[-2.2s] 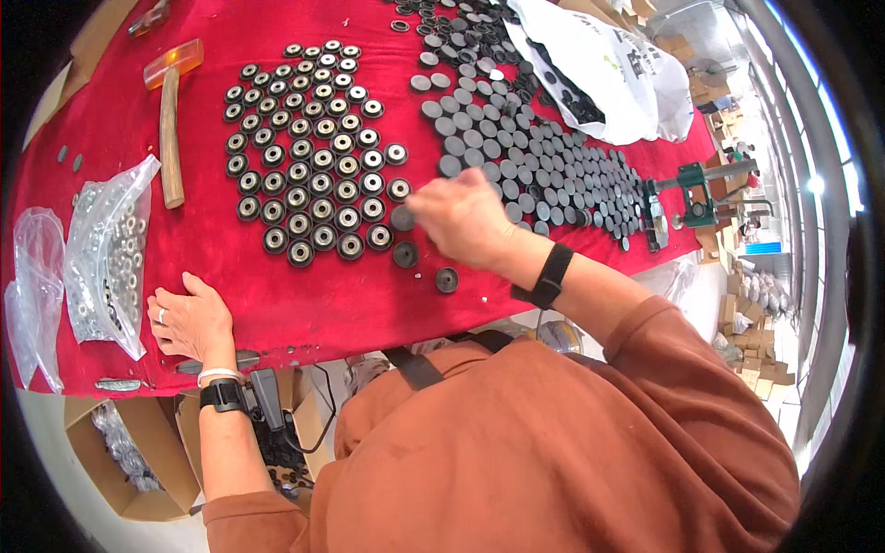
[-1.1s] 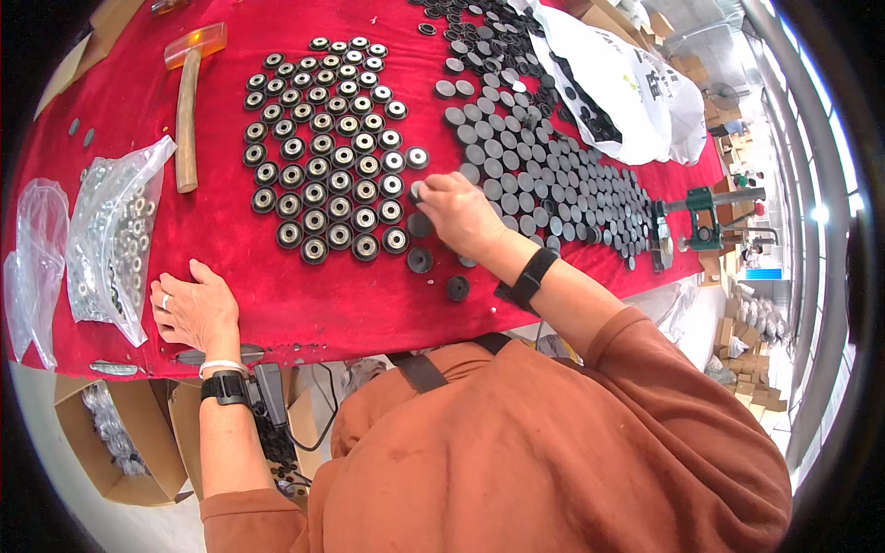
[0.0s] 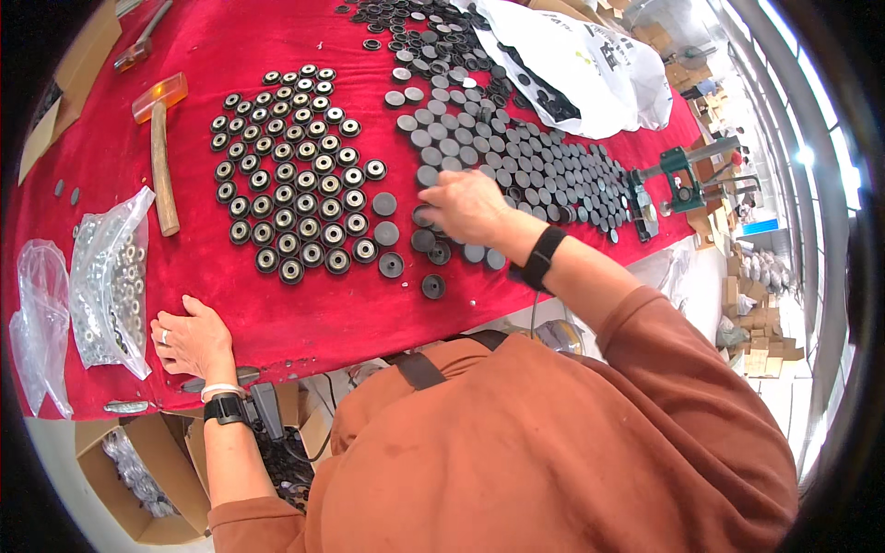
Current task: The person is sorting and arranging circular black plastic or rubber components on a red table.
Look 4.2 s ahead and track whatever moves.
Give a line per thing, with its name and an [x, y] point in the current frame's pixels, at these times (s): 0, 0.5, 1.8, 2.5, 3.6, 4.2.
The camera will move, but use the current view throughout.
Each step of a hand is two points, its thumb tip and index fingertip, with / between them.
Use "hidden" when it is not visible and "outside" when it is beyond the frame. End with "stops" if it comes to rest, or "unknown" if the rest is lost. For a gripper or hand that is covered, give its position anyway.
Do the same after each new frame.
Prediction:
black bearing wheel: [375, 170] [375, 170] [375, 170] [375, 170] [377, 174] [384, 231]
grey plastic cap: [425, 216] [386, 166] [378, 172] [378, 174] [377, 175] [383, 231]
right hand: [427, 217]/[428, 203] [382, 166]/[384, 154] [403, 199]/[378, 176] [422, 198]/[376, 168] [381, 183]/[368, 166] [391, 254]/[378, 208]

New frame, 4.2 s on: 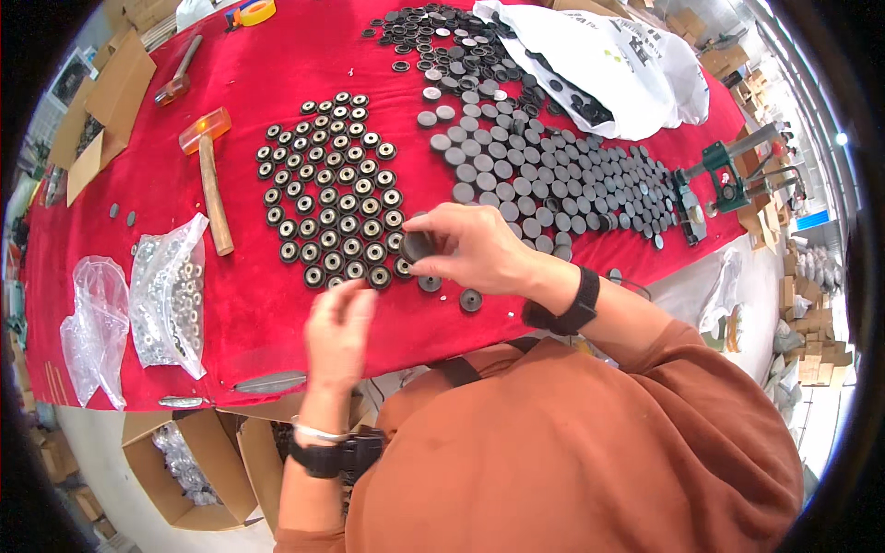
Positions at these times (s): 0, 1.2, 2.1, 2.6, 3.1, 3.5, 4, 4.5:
black bearing wheel: [418, 246] [423, 189] stops
grey plastic cap: [418, 246] [423, 189] stops
black plastic disc: [430, 282] [430, 282] [430, 282] [414, 307] [422, 284] hidden hidden hidden
grey plastic cap: hidden hidden hidden hidden hidden [414, 273] [397, 256] [399, 259]
left hand: [366, 296]/[360, 288] [411, 281]/[418, 289] [268, 312]/[262, 318] stops
right hand: [423, 268]/[410, 226] [428, 255]/[439, 280] [476, 236]/[478, 218] [419, 304]/[413, 292] [429, 290]/[425, 271] [417, 290]/[416, 266] [403, 275]/[398, 256] [412, 283]/[407, 267]

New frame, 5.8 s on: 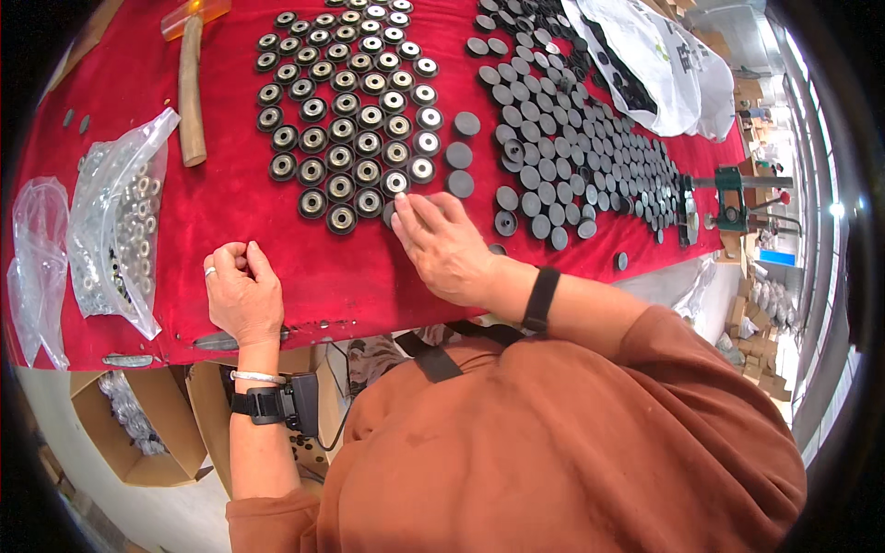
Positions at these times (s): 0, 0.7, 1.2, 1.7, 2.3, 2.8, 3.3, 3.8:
grey plastic cap: [505, 223] [501, 221] [417, 170] stops
grey plastic cap: [513, 151] [513, 151] [513, 151] [513, 151] [511, 151] [424, 140] [422, 145] hidden
right hand: [416, 258]/[402, 216] [499, 232]/[512, 216] [434, 175]/[429, 163] [438, 211]/[423, 175] [509, 160]/[521, 148] [440, 153]/[426, 139] [449, 182]/[427, 154] [406, 201]/[421, 126]

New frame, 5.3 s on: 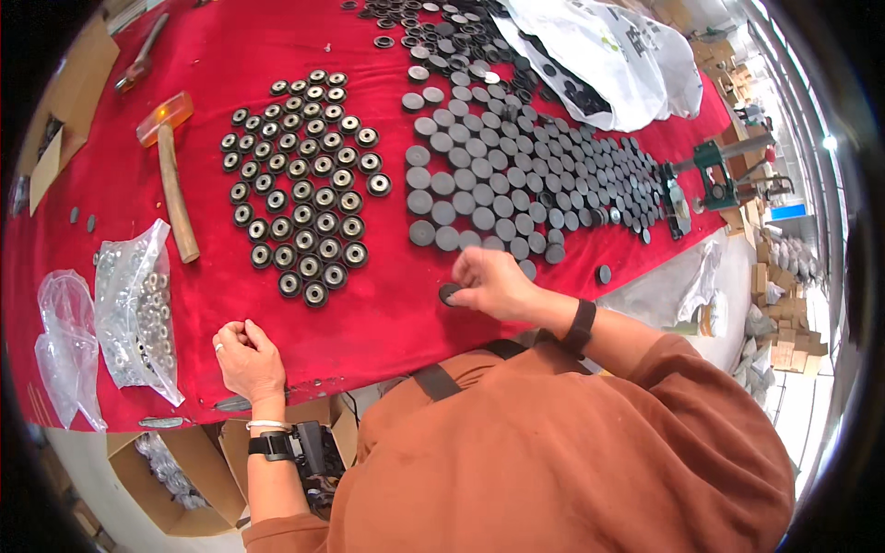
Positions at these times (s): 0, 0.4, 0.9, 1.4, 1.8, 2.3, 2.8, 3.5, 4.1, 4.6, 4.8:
black plastic cap: [451, 293] [378, 182] [379, 185] [374, 182] [408, 173] [419, 172] stops
left hand: [243, 323]/[237, 330] [249, 324]/[244, 331] [249, 326]/[244, 333] [247, 322]/[243, 329] [243, 323]/[236, 329] [240, 328]/[235, 335] [238, 335]/[232, 341] [241, 340]/[235, 347] [249, 335]/[240, 343] [244, 348]/[237, 356] [243, 346]/[235, 353]
right hand: [457, 299]/[457, 274] [395, 180]/[384, 173] [402, 211]/[383, 190] [392, 216]/[382, 188] [399, 217]/[406, 178] [506, 119]/[510, 112] [504, 117]/[506, 103] [434, 81]/[430, 66] [528, 87]/[536, 86] [512, 97]/[516, 83] [519, 109]/[525, 97]

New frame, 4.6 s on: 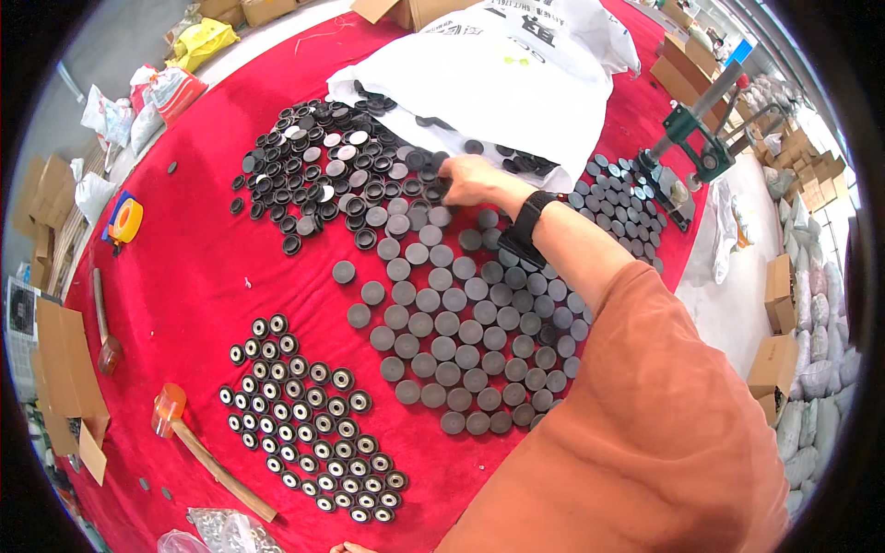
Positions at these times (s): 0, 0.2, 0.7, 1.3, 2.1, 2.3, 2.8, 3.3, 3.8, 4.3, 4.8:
black bearing wheel: [278, 324] [278, 324] [278, 324] [278, 324] [278, 324] [278, 324] [278, 324] [278, 324] [278, 324] [280, 318] [348, 336]
grey plastic cap: hidden hidden hidden hidden hidden hidden hidden [328, 210] [273, 319] [279, 318] [348, 336]
right hand: [449, 203]/[446, 177] [465, 213]/[463, 188] [469, 220]/[465, 198] [381, 211]/[389, 185] [347, 252]/[357, 214] [315, 237]/[331, 214] [333, 213]/[343, 206] [336, 217]/[329, 202] [293, 321]/[285, 315] [305, 333]/[297, 317] [411, 260]/[402, 254]

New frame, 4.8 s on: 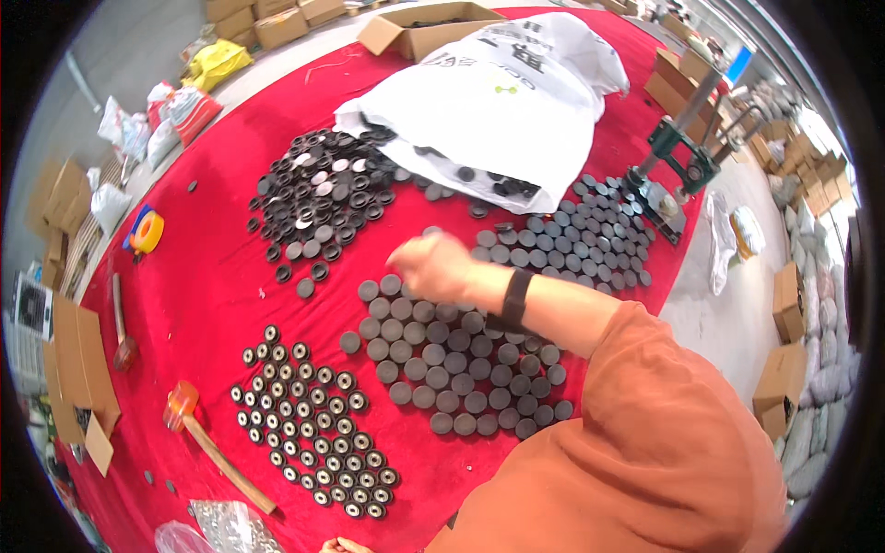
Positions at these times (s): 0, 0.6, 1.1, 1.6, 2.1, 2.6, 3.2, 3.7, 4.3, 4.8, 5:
right hand: [402, 278]/[395, 273] [442, 200]/[441, 179] [348, 208]/[334, 194] [357, 201]/[354, 199] [313, 215]/[320, 226] [321, 203]/[319, 203] [324, 232]/[330, 223] [360, 178]/[364, 179] [354, 183]/[353, 187] [379, 203]/[386, 191] [389, 224]/[388, 201]

